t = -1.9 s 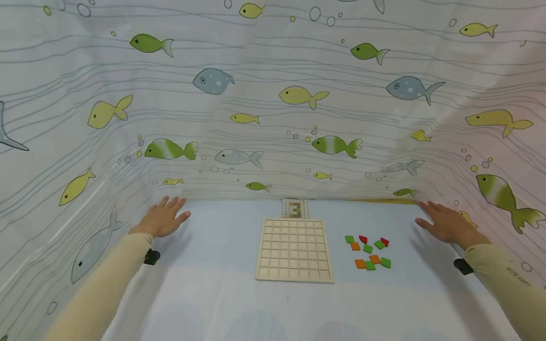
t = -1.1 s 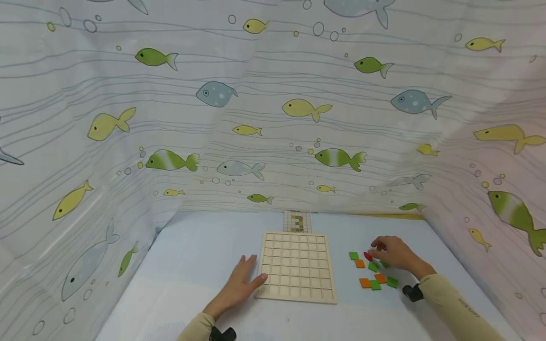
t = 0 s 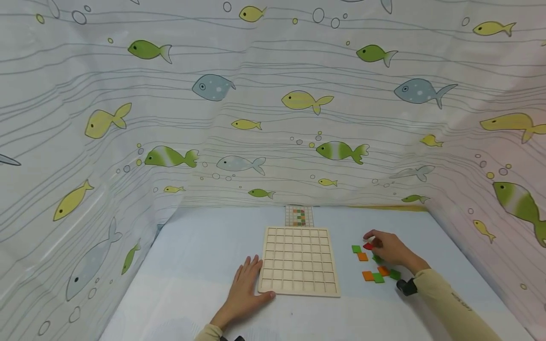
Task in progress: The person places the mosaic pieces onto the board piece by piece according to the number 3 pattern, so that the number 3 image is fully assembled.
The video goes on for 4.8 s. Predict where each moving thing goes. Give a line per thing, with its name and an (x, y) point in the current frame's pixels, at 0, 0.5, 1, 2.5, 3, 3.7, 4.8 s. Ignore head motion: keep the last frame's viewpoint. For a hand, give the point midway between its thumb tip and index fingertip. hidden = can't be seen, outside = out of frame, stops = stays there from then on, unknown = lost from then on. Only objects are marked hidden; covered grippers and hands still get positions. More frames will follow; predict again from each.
red mosaic tile with a cut corner: (368, 246) (366, 244) (366, 243) (336, 237) (320, 238) (309, 239) (306, 239)
right hand: (365, 247) (362, 248) (362, 246) (333, 239) (317, 239) (306, 240) (304, 241)

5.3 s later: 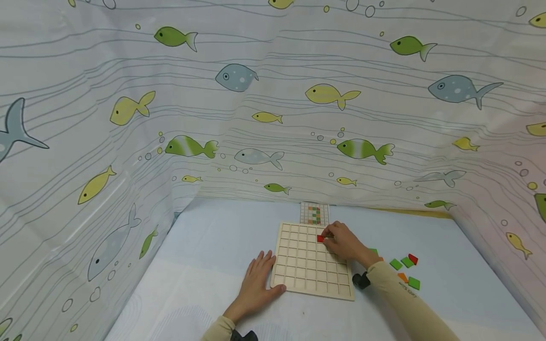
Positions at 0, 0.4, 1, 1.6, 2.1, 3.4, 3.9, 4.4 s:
right hand: (319, 240) (319, 240) (319, 240) (318, 240) (324, 236) (376, 250) (372, 252) (369, 254)

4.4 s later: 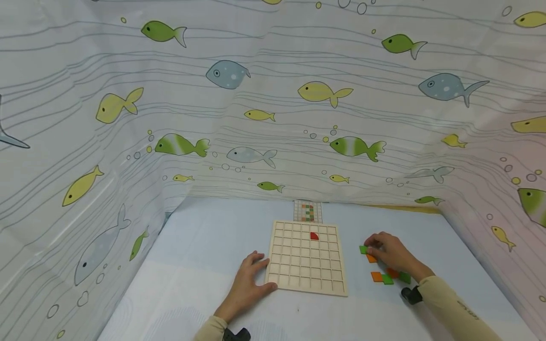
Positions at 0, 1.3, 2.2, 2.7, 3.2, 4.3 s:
green square mosaic tile: (364, 249) (365, 245) (365, 243) (365, 244) (364, 243) (355, 239)
right hand: (362, 250) (364, 246) (364, 246) (364, 247) (363, 246) (354, 241)

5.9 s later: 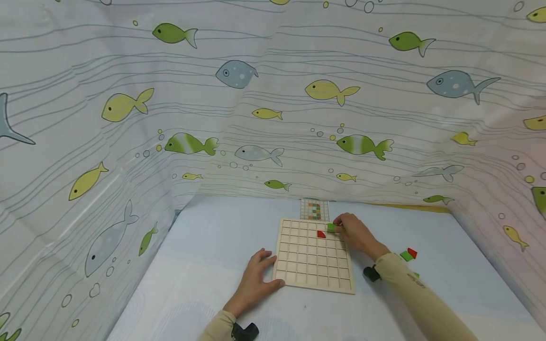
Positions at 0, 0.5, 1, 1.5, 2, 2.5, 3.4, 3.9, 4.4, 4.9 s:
green square mosaic tile: (332, 228) (321, 228) (317, 229) (312, 231) stops
right hand: (330, 228) (320, 228) (316, 229) (310, 232) (310, 233) stops

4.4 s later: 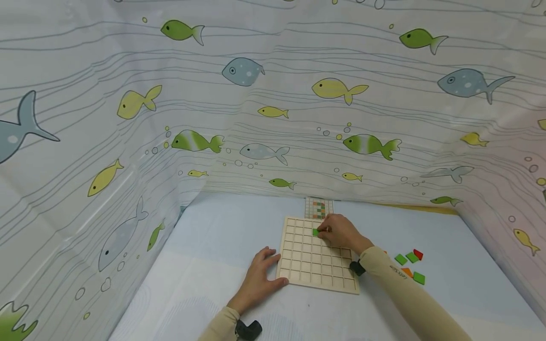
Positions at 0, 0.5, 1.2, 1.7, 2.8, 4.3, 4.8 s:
orange square mosaic tile: (385, 252) (385, 252) (385, 252) (385, 252) (383, 254) (377, 248) (363, 236)
right hand: (314, 235) (313, 235) (333, 234) (366, 240) (381, 260) (376, 250) (364, 239)

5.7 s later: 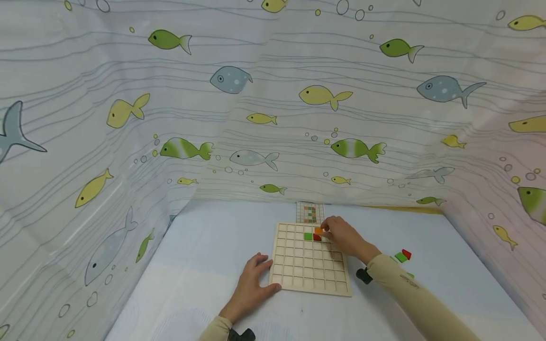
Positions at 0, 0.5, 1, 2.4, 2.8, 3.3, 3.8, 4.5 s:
orange square mosaic tile: (319, 231) (303, 235) stops
right hand: (319, 233) (303, 236) (295, 237) stops

